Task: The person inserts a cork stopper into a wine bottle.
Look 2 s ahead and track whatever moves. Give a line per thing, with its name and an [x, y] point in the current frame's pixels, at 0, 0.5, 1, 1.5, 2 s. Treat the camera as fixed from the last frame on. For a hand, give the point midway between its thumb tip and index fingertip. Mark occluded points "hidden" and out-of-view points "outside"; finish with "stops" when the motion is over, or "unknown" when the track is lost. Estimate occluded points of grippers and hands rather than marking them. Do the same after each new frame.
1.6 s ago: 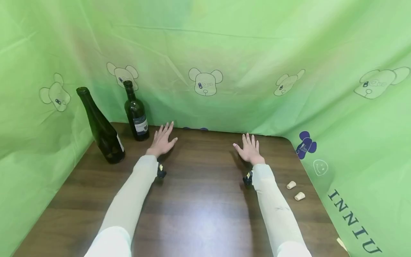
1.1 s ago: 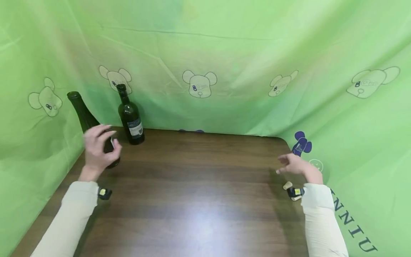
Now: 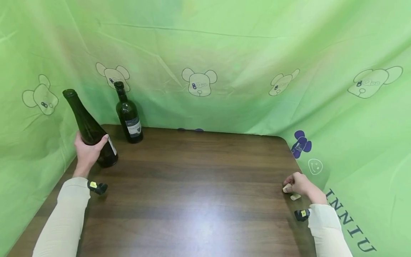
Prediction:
tall slender dark wine bottle: [92, 133] [119, 131] [173, 132] [194, 140] [196, 140]
beige cork stopper: [287, 188] [279, 173] [249, 130] [218, 103] [201, 99]
left hand: [101, 130] [129, 129] [183, 133] [203, 141] [206, 142]
right hand: [290, 189] [283, 172] [254, 130] [222, 101] [206, 97]

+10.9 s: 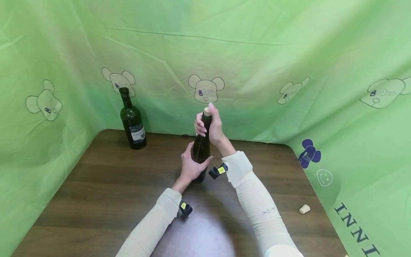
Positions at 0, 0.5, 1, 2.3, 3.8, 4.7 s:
tall slender dark wine bottle: [202, 148] [201, 148] [202, 148] [201, 149] [216, 149] [245, 128]
beige cork stopper: [207, 111] [208, 111] [206, 112] [205, 112] [229, 109] [261, 92]
left hand: [210, 150] [210, 150] [210, 150] [210, 150] [191, 157] [130, 119]
right hand: [209, 116] [210, 115] [208, 117] [207, 116] [221, 119] [254, 102]

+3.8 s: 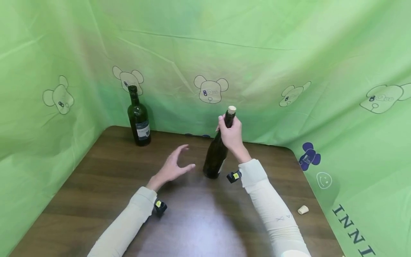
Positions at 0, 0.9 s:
tall slender dark wine bottle: [218, 147] [247, 129]
beige cork stopper: [232, 109] [264, 94]
left hand: [194, 155] [136, 116]
right hand: [224, 119] [256, 104]

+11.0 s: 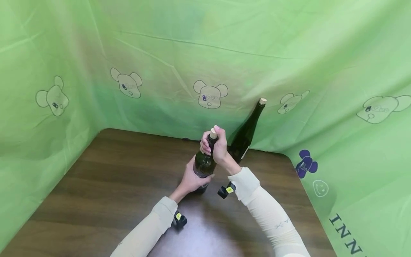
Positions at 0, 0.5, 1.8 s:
green shouldered wine bottle with label: [204, 166] [204, 166] [265, 162]
beige cork stopper: [214, 133] [213, 133] [287, 132]
left hand: [214, 167] [214, 167] [198, 185]
right hand: [215, 136] [213, 138] [276, 141]

